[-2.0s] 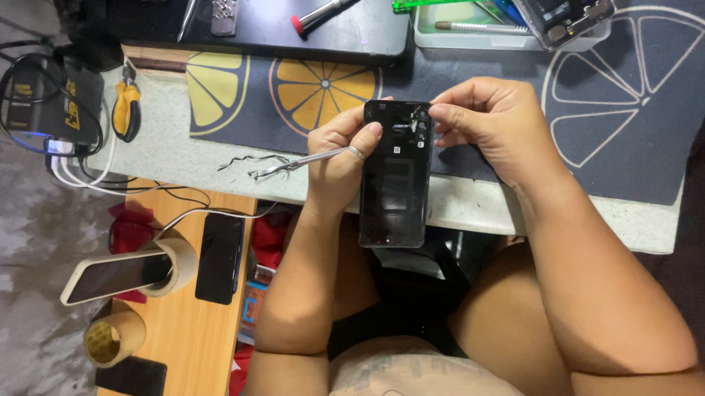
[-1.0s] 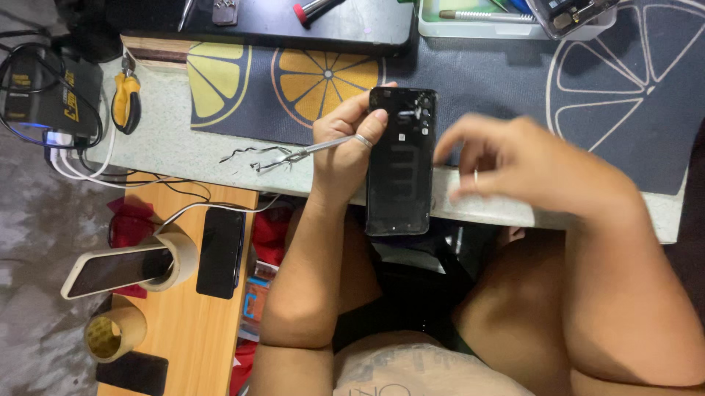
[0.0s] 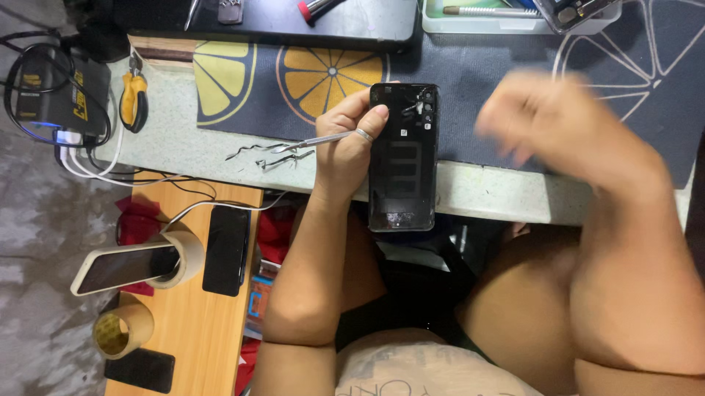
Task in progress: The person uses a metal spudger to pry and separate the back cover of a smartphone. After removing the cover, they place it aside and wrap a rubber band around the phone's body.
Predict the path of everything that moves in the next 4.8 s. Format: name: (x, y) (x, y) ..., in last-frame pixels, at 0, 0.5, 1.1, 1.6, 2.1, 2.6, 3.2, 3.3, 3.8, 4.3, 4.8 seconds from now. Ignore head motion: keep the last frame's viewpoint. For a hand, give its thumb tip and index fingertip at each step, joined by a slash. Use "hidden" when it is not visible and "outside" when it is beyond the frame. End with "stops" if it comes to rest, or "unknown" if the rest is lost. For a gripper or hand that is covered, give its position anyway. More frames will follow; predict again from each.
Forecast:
purple-green phone back cover: (403, 157) (410, 164) (410, 166) (407, 159) (409, 162) (407, 166) (406, 158) (405, 158) (409, 163) (405, 161) (393, 140)
metal spudger: (326, 139) (340, 148) (349, 152) (331, 143) (334, 146) (343, 151) (329, 142) (328, 141) (335, 148) (336, 146) (310, 142)
left hand: (383, 109)/(395, 92) (398, 119)/(411, 99) (404, 124)/(416, 104) (390, 112)/(401, 92) (395, 117)/(407, 97) (402, 124)/(414, 108) (390, 111)/(401, 95) (387, 112)/(398, 97) (395, 120)/(406, 101) (392, 116)/(405, 99) (361, 97)/(371, 82)
right hand: (491, 120)/(491, 129) (449, 102)/(450, 96) (445, 111)/(455, 104) (448, 88)/(452, 89) (446, 95)/(449, 89) (444, 105)/(457, 106) (458, 74)/(460, 76) (476, 50)/(477, 59) (440, 94)/(451, 76) (438, 96)/(443, 101) (470, 85)/(471, 92)

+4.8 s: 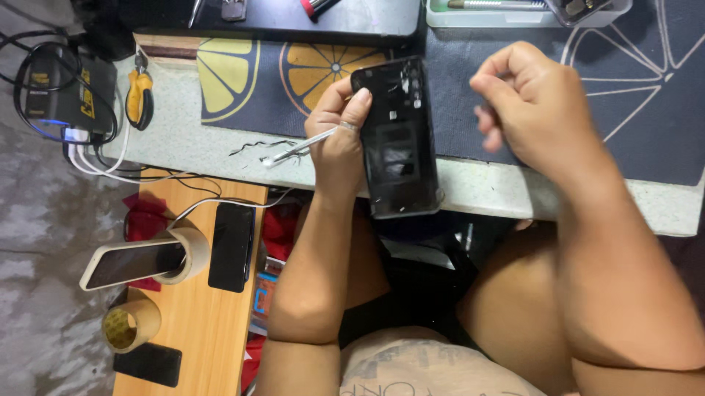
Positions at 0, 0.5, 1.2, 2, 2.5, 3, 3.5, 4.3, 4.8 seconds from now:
purple-green phone back cover: (398, 137) (403, 108) (529, 25) (460, 42) (469, 45) (600, 34) (590, 50) (629, 53) (552, 61)
metal spudger: (314, 140) (318, 139) (361, 187) (404, 179) (417, 193) (415, 185) (488, 281) (479, 285) (444, 208)
left hand: (365, 94)/(375, 79) (359, 86)/(361, 73) (409, 149)/(421, 142) (414, 109)/(407, 125) (434, 125)/(423, 113) (406, 148)/(402, 113) (504, 232)/(512, 203) (483, 241)/(511, 225) (420, 170)/(432, 142)
right hand: (476, 80)/(477, 88) (460, 119)/(473, 124) (549, 25)/(560, 10) (475, 55)/(499, 34) (480, 50)/(490, 39) outside (657, 15)/(584, 13) (700, 7)/(606, 17) (595, 14)/(529, 58)

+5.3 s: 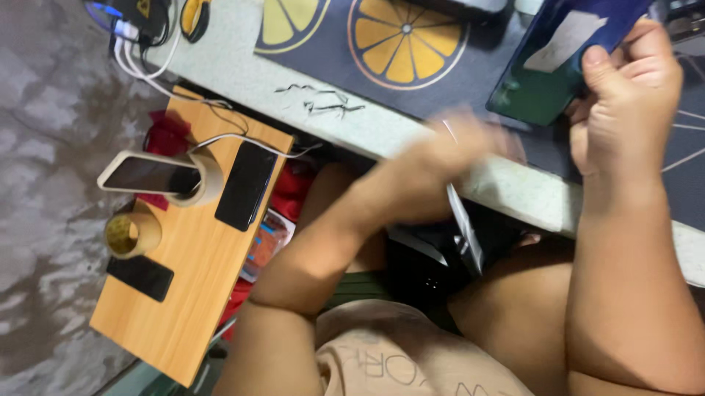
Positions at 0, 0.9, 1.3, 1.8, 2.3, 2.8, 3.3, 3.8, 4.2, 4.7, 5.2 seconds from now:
purple-green phone back cover: (567, 42) (582, 80) (562, 60) (550, 28) (523, 18) (517, 23) outside (545, 34) (561, 27) (555, 26) (556, 38)
metal spudger: (456, 207) (440, 84) (443, 29) stops
left hand: (468, 181)/(501, 156) (455, 100)/(431, 70) (443, 52)/(455, 44) (507, 95)/(485, 43) (509, 90)/(483, 33) (507, 95)/(476, 35) (491, 82)/(452, 16) (527, 108)/(509, 34) (536, 101)/(521, 26) (537, 94)/(514, 25) (526, 92)/(518, 34)
right hand: (584, 56)/(600, 42) (598, 52)/(606, 26) (583, 52)/(596, 33) (559, 50)/(562, 36) outside outside outside (694, 7)/outside (694, 29)/outside (681, 30)/outside (639, 7)/outside

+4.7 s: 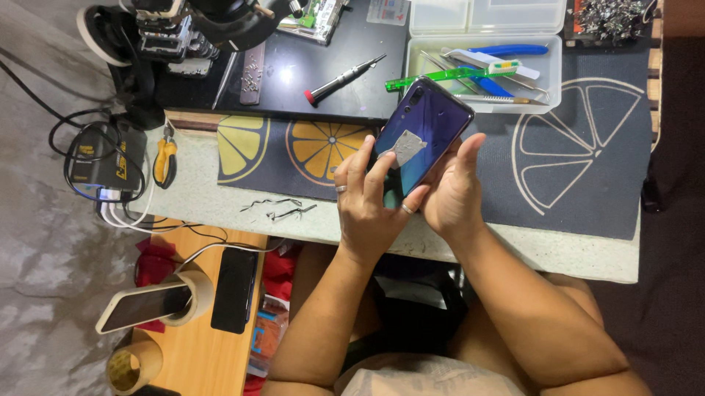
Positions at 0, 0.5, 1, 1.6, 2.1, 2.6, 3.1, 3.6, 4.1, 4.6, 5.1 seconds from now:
purple-green phone back cover: (416, 143) (422, 147) (424, 148) (424, 147) (422, 155) (432, 152) (443, 159) (431, 149) stops
smartphone body with exposed internals: (425, 141) (426, 148) (427, 148) (427, 147) (445, 131) (431, 133) (414, 130) (433, 148) (429, 150) stops
left hand: (426, 185)/(387, 151) (419, 185)/(393, 154) (422, 184)/(397, 154) (420, 183)/(398, 153) (420, 192)/(395, 159) (424, 191)/(404, 159) (436, 202)/(413, 163) (424, 187)/(404, 156) (420, 185)/(402, 153) (425, 186)/(403, 154) (419, 187)/(401, 154)
right hand: (489, 138)/(422, 113) (465, 121)/(451, 105) (466, 121)/(452, 107) (465, 124)/(451, 105) (517, 112)/(458, 101) (527, 111)/(454, 99) (508, 110)/(456, 105) (516, 111)/(447, 103) (464, 119)/(455, 107) (463, 118)/(456, 113) (465, 119)/(451, 110)

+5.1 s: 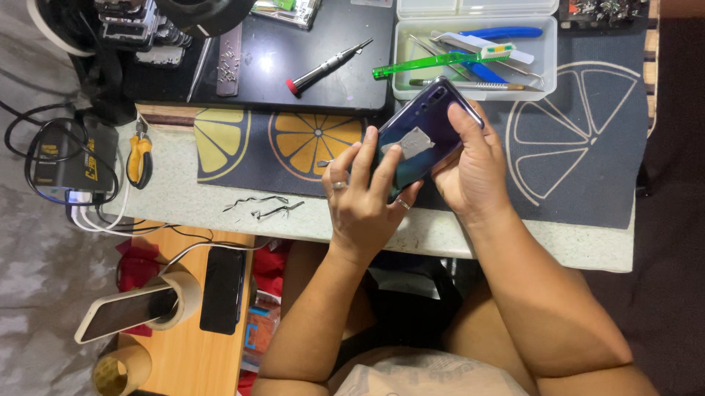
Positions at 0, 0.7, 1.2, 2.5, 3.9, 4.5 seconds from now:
purple-green phone back cover: (422, 139) (393, 137) (399, 136) (418, 138) (406, 165) (401, 164)
smartphone body with exposed internals: (424, 141) (419, 144) (423, 145) (421, 143) (407, 167) (402, 166)
left hand: (415, 180)/(395, 146) (395, 180)/(378, 145) (398, 180)/(380, 143) (422, 184)/(387, 144) (388, 203)/(381, 162) (388, 207)/(380, 162)
right hand: (463, 107)/(448, 97) (440, 123)/(452, 75) (432, 128)/(428, 102) (518, 113)/(462, 77) (435, 138)/(427, 129) (438, 141)/(434, 131)

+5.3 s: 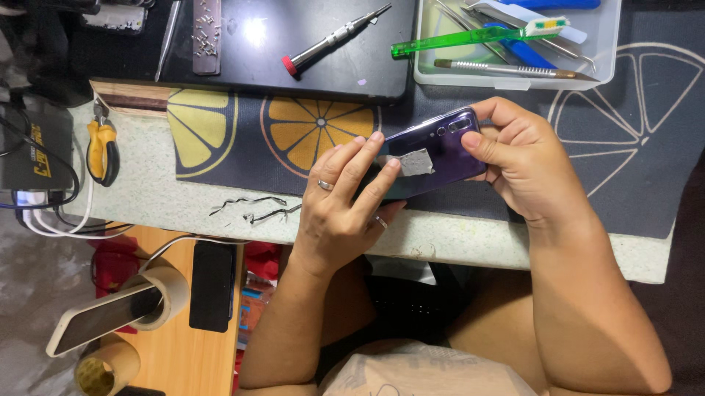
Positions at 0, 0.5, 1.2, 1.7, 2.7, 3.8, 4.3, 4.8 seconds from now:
purple-green phone back cover: (419, 161) (421, 160) (423, 160) (437, 138) (442, 133) (445, 134) (450, 134) (453, 182)
smartphone body with exposed internals: (419, 161) (421, 160) (423, 160) (437, 140) (442, 133) (445, 134) (450, 134) (453, 179)
left hand: (399, 200)/(395, 162) (407, 202)/(397, 161) (400, 196)/(397, 161) (377, 164)/(345, 114) (369, 149)/(377, 140) (373, 152)/(378, 146) (378, 149)/(377, 133) (451, 177)/(424, 168)
right hand: (466, 132)/(459, 117) (467, 131)/(460, 116) (464, 139)/(455, 118) (494, 120)/(499, 92) (500, 115)/(511, 87) (513, 106)/(516, 84) (518, 111)/(533, 93) (478, 155)/(478, 131)

